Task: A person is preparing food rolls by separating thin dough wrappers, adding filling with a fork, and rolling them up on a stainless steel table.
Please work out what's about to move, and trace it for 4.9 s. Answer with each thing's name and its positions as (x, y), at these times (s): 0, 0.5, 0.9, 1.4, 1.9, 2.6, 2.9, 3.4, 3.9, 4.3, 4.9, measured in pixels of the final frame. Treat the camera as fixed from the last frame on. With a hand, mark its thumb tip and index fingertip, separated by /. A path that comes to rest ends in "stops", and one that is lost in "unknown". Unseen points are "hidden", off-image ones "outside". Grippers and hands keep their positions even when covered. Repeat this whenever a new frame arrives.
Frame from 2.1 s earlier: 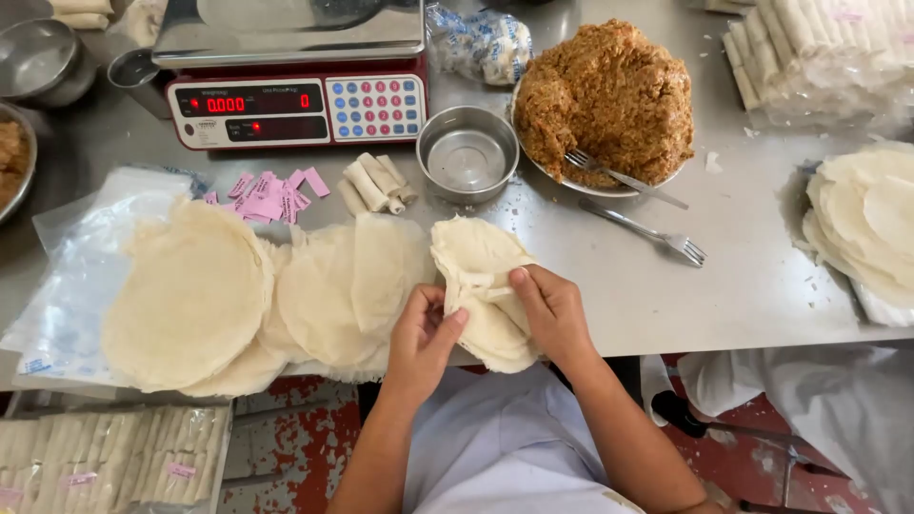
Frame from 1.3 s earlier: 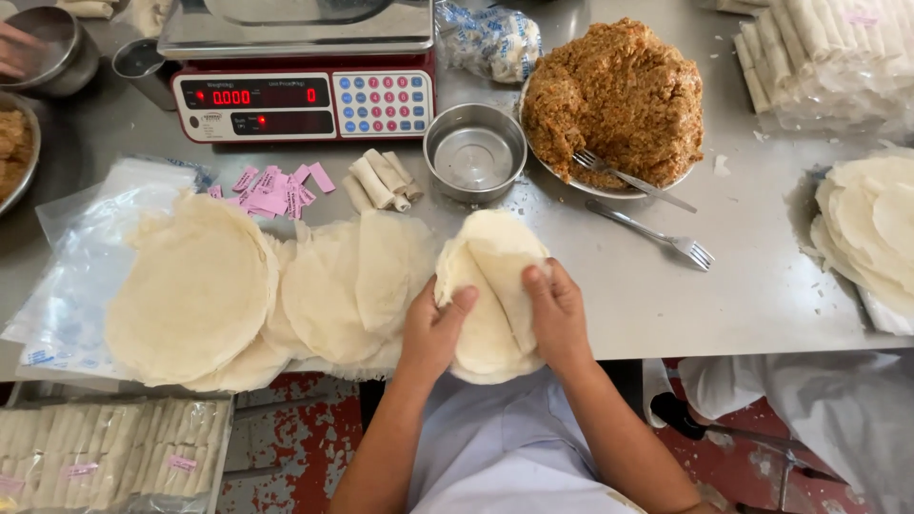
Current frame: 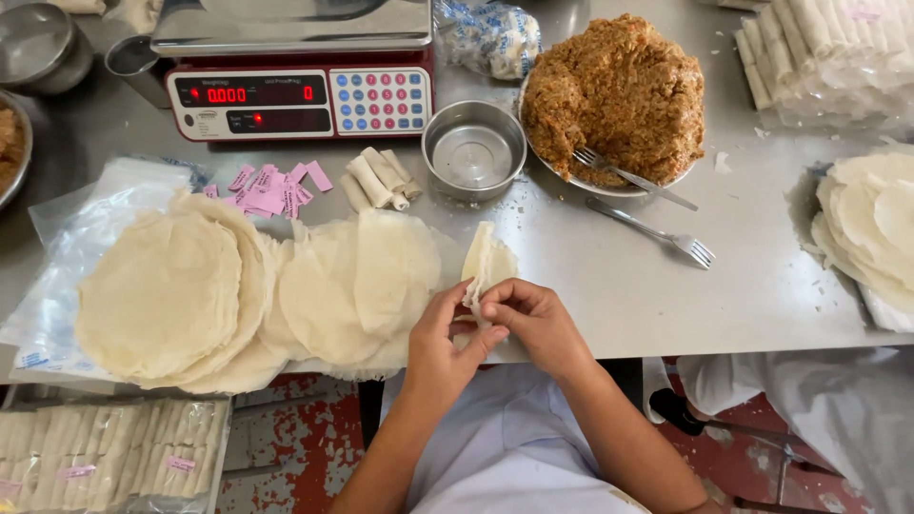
thin dough wrapper: hidden hidden hidden hidden (437, 313) (357, 282) stops
thin dough wrapper: (488, 268) (488, 285) (492, 292) (495, 305) (518, 309) (563, 299) (504, 294) (507, 280) (514, 284) (516, 282) (521, 285)
left hand: (506, 330)/(470, 281) (463, 293)/(471, 294) (431, 291)/(446, 295) (446, 291)/(458, 288) (394, 285)/(405, 285) (511, 360)/(491, 294) (466, 284)/(492, 277) (464, 312)/(463, 285) (477, 307)/(477, 287) (491, 312)/(484, 293) (510, 311)/(507, 300)
right hand: (478, 307)/(481, 302) (500, 295)/(499, 298) (532, 281)/(536, 276) (537, 311)/(527, 273) (552, 275)/(552, 289) (596, 259)/(600, 262) (508, 312)/(504, 288) (492, 307)/(494, 300) (493, 312)/(499, 308) (507, 312)/(511, 315) (514, 305)/(517, 318)

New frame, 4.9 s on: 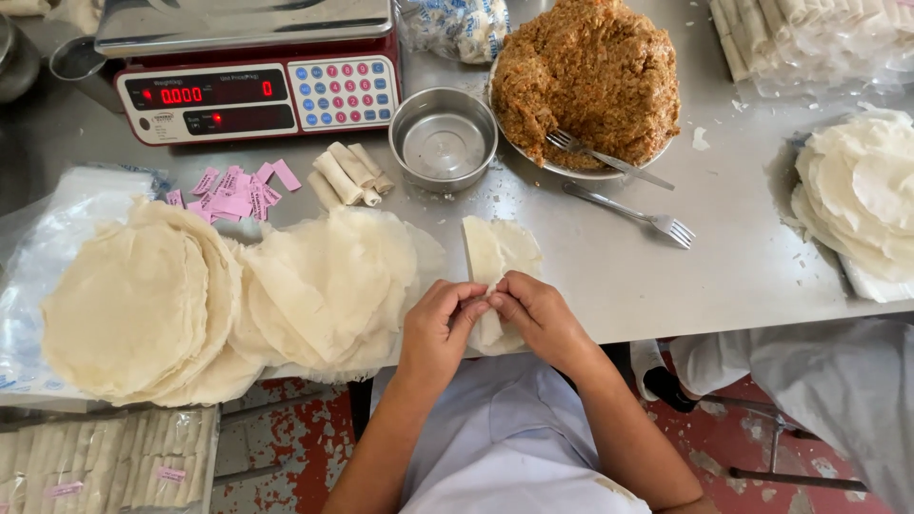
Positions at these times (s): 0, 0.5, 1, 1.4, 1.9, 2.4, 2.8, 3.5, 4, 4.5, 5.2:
thin dough wrapper: (500, 274) (503, 275) (498, 278) (496, 284) (503, 291) (494, 309) (515, 282) (525, 286) (504, 285) (511, 288) (511, 288)
thin ragged-edged dough wrapper: hidden hidden hidden hidden hidden hidden (411, 290) (336, 284) stops
metal fork: (608, 158) (608, 158) (608, 158) (608, 158) (608, 158) (608, 158) (608, 158) (608, 158) (608, 158) (608, 158) (658, 53)
left hand: (489, 302)/(486, 290) (485, 300)/(486, 298) (472, 289)/(475, 294) (477, 296)/(471, 278) (448, 303)/(462, 299) (472, 290)/(486, 285) (361, 274)/(366, 277) (514, 227)/(519, 227) (444, 276)/(455, 287) (524, 329)/(528, 343) (503, 343)/(507, 321)
right hand: (494, 295)/(498, 308) (495, 302)/(504, 314) (486, 311)/(502, 290) (495, 301)/(500, 313) (522, 276)/(511, 265) (482, 291)/(493, 262) (553, 244)/(552, 250) (550, 300)/(554, 276) (535, 349)/(540, 328) (623, 191)/(630, 179) (701, 71)/(663, 60)

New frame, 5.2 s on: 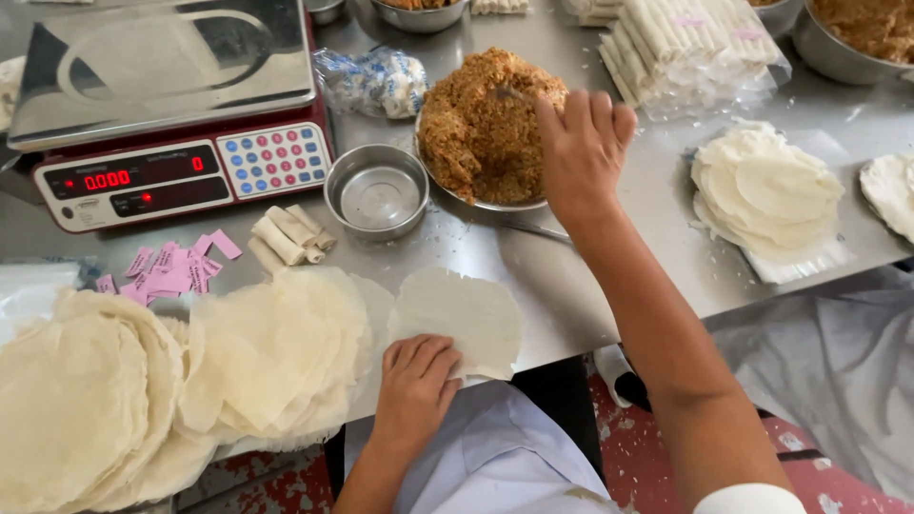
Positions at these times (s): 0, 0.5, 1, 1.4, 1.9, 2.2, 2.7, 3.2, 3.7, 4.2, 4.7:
metal fork: (543, 104) (530, 158) (542, 201) (501, 342) (511, 334) (495, 305) (520, 194) (530, 201) stops
small portion of orange-brown filling: hidden hidden (498, 197) (459, 351) (458, 356) (460, 351) (453, 325) hidden hidden hidden hidden
left hand: (457, 380)/(457, 358) (455, 378)/(455, 360) (453, 375)/(437, 328) (475, 378)/(442, 309) (472, 379)/(448, 335) (468, 377)/(461, 379) (445, 307)/(440, 307) (454, 359)/(458, 334) (469, 366)/(472, 334) (445, 338)/(451, 333) (454, 345)/(466, 332)
right hand: (581, 116)/(547, 111) (550, 161)/(531, 171) (572, 215)/(557, 203) (532, 335)/(508, 341) (554, 330)/(534, 332) (531, 306)/(513, 310) (513, 224)/(507, 212) (466, 356)/(465, 334) (491, 315)/(469, 316) (493, 329)/(485, 329) (492, 327)/(502, 319)

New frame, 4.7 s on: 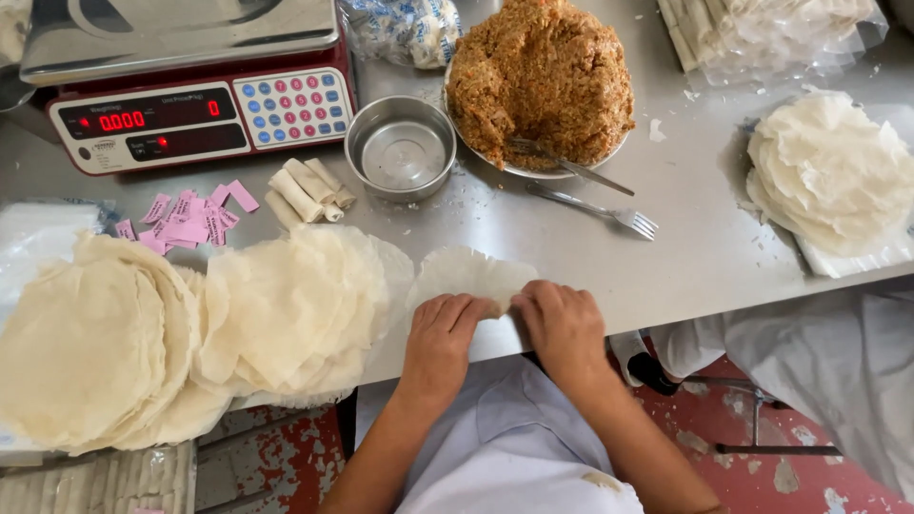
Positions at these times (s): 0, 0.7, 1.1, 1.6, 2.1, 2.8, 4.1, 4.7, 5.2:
thin dough wrapper: (483, 290) (453, 288) (465, 282) (465, 284) (466, 285) (465, 290) (460, 276) (460, 264) (464, 244)
left hand: (475, 316)/(489, 303) (416, 316)/(425, 314) (473, 320)/(476, 300) (485, 323)/(484, 298) (487, 323)/(488, 302) (483, 332)/(493, 309) (452, 288)/(455, 288) (453, 288)/(450, 260) (448, 241)/(448, 229)
right hand: (515, 300)/(526, 292) (489, 314)/(474, 306) (491, 317)/(469, 310) (390, 200)/(411, 165) (498, 301)/(470, 264) (463, 282)/(434, 246) (470, 288)/(470, 278) (477, 276)/(472, 259) (480, 238)/(476, 233)

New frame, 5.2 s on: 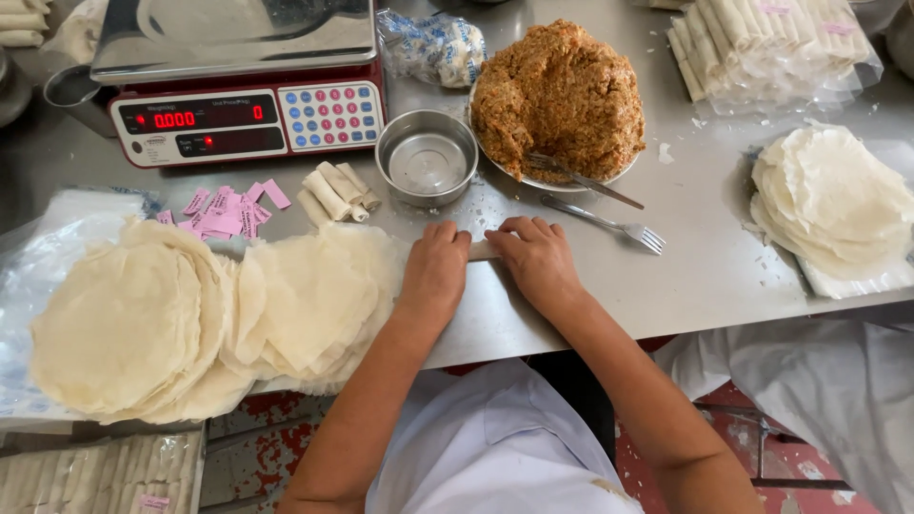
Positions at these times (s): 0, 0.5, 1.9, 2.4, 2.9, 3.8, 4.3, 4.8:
thin dough wrapper: (481, 250) (480, 278) (384, 206) stops
thin ragged-edged dough wrapper: (320, 297) (320, 297) (487, 273) (496, 259) (488, 306) (499, 302) stops
metal fork: (584, 180) (584, 180) (584, 180) (584, 180) (584, 180) (584, 180) (600, 130) (585, 122)
left hand: (466, 248)/(466, 236) (468, 279)/(483, 243) (444, 283)/(460, 278) (446, 264)/(462, 247) (488, 332)/(464, 291) (491, 341)/(468, 304) (504, 352)/(502, 334) (502, 356)/(499, 341)
right hand: (496, 246)/(493, 241) (469, 294)/(469, 274) (541, 264)/(531, 257) (566, 248)/(540, 232) (495, 305)/(490, 253) (498, 244)/(499, 218) (622, 144)/(607, 139) (608, 126)/(588, 138)

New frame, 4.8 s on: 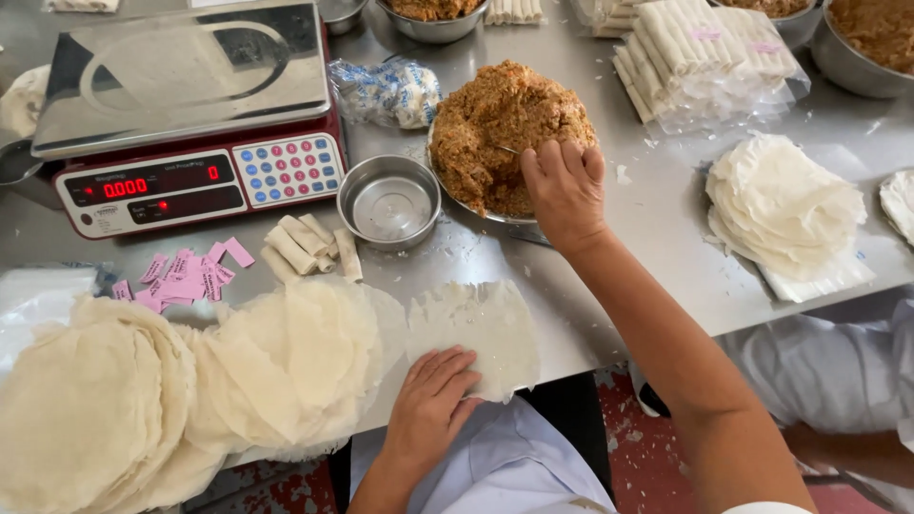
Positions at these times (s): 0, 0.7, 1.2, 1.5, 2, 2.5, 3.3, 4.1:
thin ragged-edged dough wrapper: (473, 338) (473, 338) (473, 338) (473, 338) (473, 338) (469, 337) (471, 330) (465, 319)
metal fork: (534, 157) (561, 208) (539, 260) (518, 352) (518, 349) (558, 223) (550, 213) (550, 213)
small portion of orange-brown filling: hidden hidden (495, 265) (472, 371) (471, 372) (473, 363) hidden hidden
left hand: (480, 395)/(475, 380) (477, 394)/(474, 391) (479, 390)/(458, 344) (482, 396)/(466, 331) (478, 397)/(464, 353) (467, 382)/(467, 389) (472, 369)/(476, 341) (470, 343)/(478, 338)
right hand: (558, 157)/(540, 171) (597, 233)/(569, 220) (564, 258)/(548, 255) (547, 341)/(534, 347) (559, 332)/(548, 339) (590, 227)/(568, 225) (482, 364)/(484, 359) (496, 326)/(496, 324)

